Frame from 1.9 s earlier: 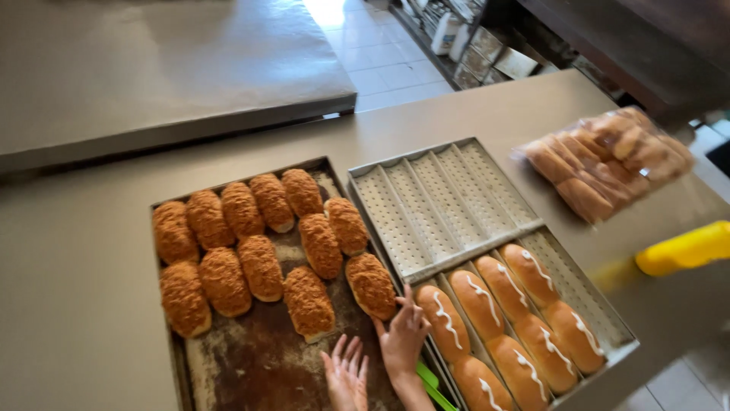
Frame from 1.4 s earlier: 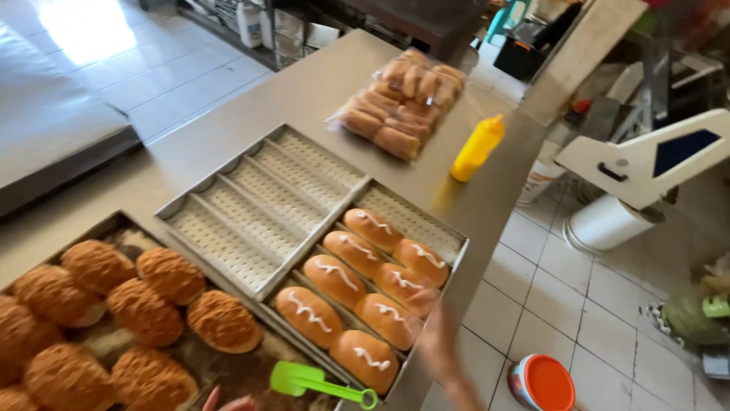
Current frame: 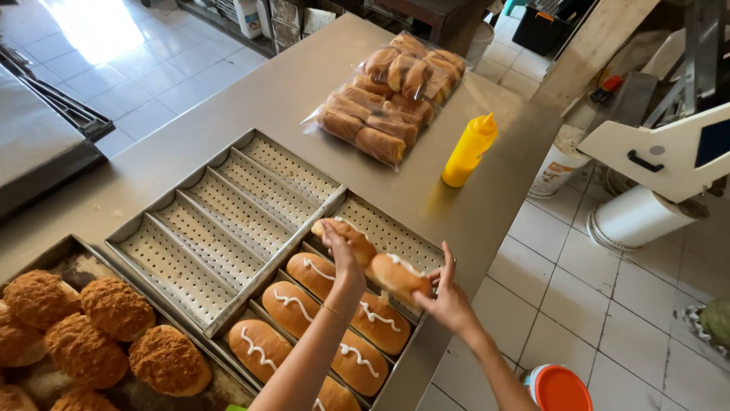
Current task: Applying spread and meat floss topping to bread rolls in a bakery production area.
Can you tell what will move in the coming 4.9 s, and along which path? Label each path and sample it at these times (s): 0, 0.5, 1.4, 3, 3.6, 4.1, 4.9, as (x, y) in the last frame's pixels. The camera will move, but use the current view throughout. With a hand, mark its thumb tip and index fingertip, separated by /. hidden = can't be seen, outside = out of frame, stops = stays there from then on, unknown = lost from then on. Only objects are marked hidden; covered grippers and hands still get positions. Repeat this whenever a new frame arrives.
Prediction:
long golden bread roll: (346, 241) (353, 244) (313, 362) hidden outside outside outside
bread roll with white squiggle: (400, 279) (409, 258) hidden (350, 364) stops
green plastic spatula: (237, 409) (237, 409) (237, 409) outside outside outside outside
left hand: (324, 226)/(340, 226) (329, 260)/(356, 252) (287, 347)/(328, 340) unknown
right hand: (417, 296)/(446, 245) (417, 280)/(462, 224) unknown

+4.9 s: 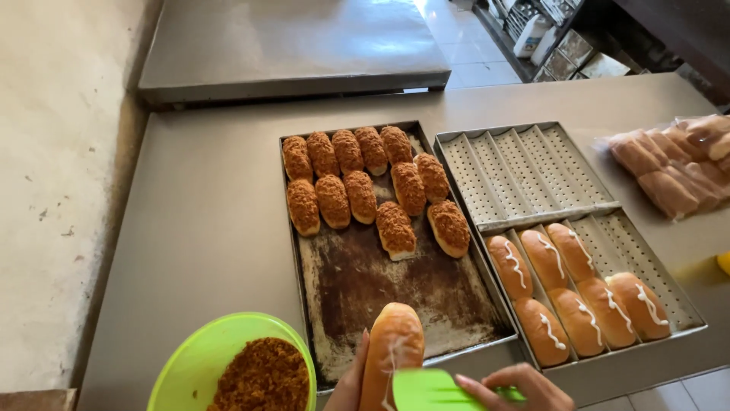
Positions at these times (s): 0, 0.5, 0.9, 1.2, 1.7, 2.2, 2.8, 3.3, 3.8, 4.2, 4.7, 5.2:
long golden bread roll: (391, 361) (388, 341) (391, 349) (394, 350) (403, 345) (412, 350) (414, 344) (414, 345) (425, 360) (423, 358) (423, 371) (420, 378)
green plastic spatula: (459, 394) (436, 410) (454, 398) outside (447, 409) (463, 352) (467, 383) (465, 409) (474, 393) (460, 404) (479, 391) (500, 368)
left hand: (365, 337)/(405, 334) (361, 316)/(395, 316) (374, 325)/(397, 316) (374, 320)/(405, 324) (382, 317)/(416, 320) (388, 324)/(419, 307) (391, 318)/(419, 311) (390, 316)/(420, 322) (403, 329)/(439, 345) (404, 328)/(438, 342) (410, 339)/(442, 350) (413, 342)/(449, 353)
right hand: (465, 376)/(482, 376) (445, 398)/(456, 397) (465, 393)/(475, 389) (456, 405)/(455, 402) (454, 401)/(459, 401) (476, 359)/(470, 353) (475, 379)/(471, 375) (471, 405)/(455, 393) (499, 378)/(476, 369) (479, 387)/(465, 377) (497, 381)/(472, 372) (517, 369)/(496, 357)

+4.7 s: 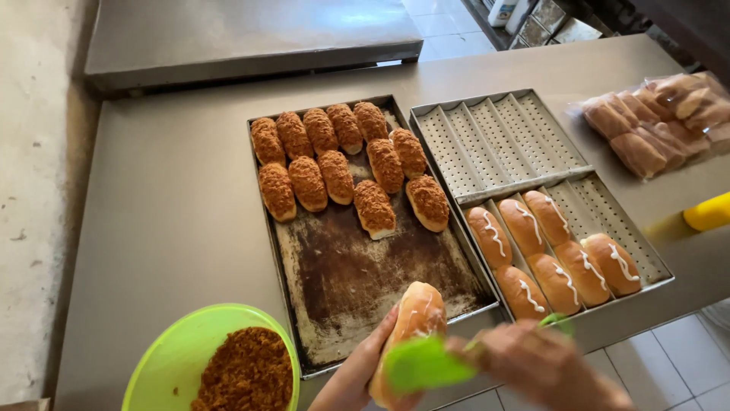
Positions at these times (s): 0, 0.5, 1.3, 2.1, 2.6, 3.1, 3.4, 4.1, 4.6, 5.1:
long golden bread roll: (408, 342) (406, 349) (409, 360) (402, 357) (368, 339) (226, 342) (142, 344) (140, 350) (186, 360) (246, 375)
green plastic spatula: (462, 354) (482, 333) (491, 343) (510, 310) (531, 275) (453, 279) (461, 296) stops
left hand: (395, 313)/(427, 322) (399, 315)/(434, 324) (400, 331)/(439, 331) (393, 319)/(429, 331) (398, 325)/(409, 337) unknown
right hand: (479, 346)/(456, 338) (499, 334)/(479, 324) (496, 345)/(485, 335) (523, 317)/(494, 298) (522, 299)/(525, 285) (456, 296)/(467, 278) (259, 373)/(242, 363) outside/(255, 390) (274, 407)/(256, 399) (230, 361)/(196, 339)

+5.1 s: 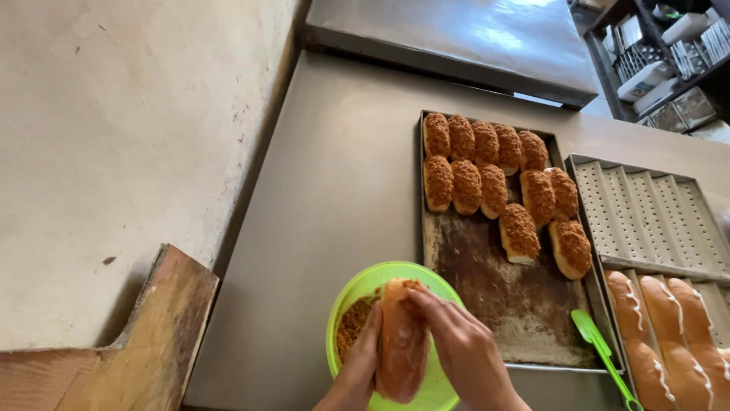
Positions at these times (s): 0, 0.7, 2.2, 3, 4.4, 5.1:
long golden bread roll: (401, 340) (411, 349) (410, 352) (417, 358) (404, 335) (403, 332)
left hand: (376, 310)/(404, 304) (389, 317)/(409, 303) (390, 316)/(414, 303) (400, 321)/(429, 316) (379, 304)/(399, 299) (378, 300)/(408, 299)
right hand: (428, 322)/(413, 291) (431, 312)/(423, 301) (422, 321)/(417, 311) (414, 313)/(423, 267) (401, 325)/(398, 313) (439, 344)/(430, 310)

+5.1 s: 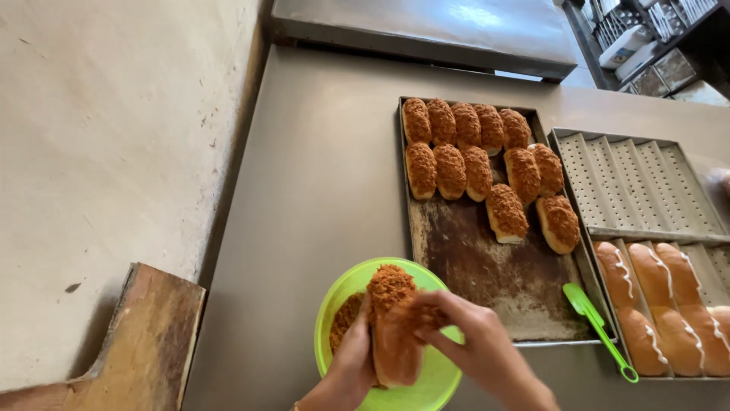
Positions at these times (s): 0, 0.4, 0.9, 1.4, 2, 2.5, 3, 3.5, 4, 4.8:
right hand: (428, 336)/(416, 303) (417, 319)/(412, 302) (409, 323)/(398, 294) (415, 332)/(394, 304) (410, 330)/(402, 320) (420, 346)/(408, 332) (413, 334)/(401, 313) (421, 347)/(421, 340) (409, 342)/(407, 332) (386, 348)/(420, 310)

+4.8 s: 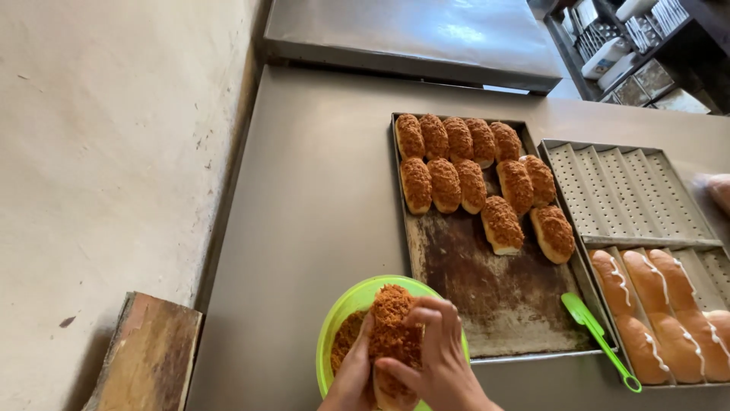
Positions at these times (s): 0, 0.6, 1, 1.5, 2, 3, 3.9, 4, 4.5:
right hand: (379, 360)/(411, 320) (399, 309)/(420, 275) (387, 306)/(390, 283) (407, 312)/(395, 305) (419, 361)/(402, 342) (414, 363)/(400, 347) (417, 375)/(414, 358) (414, 377)/(414, 359) (381, 372)/(422, 314)

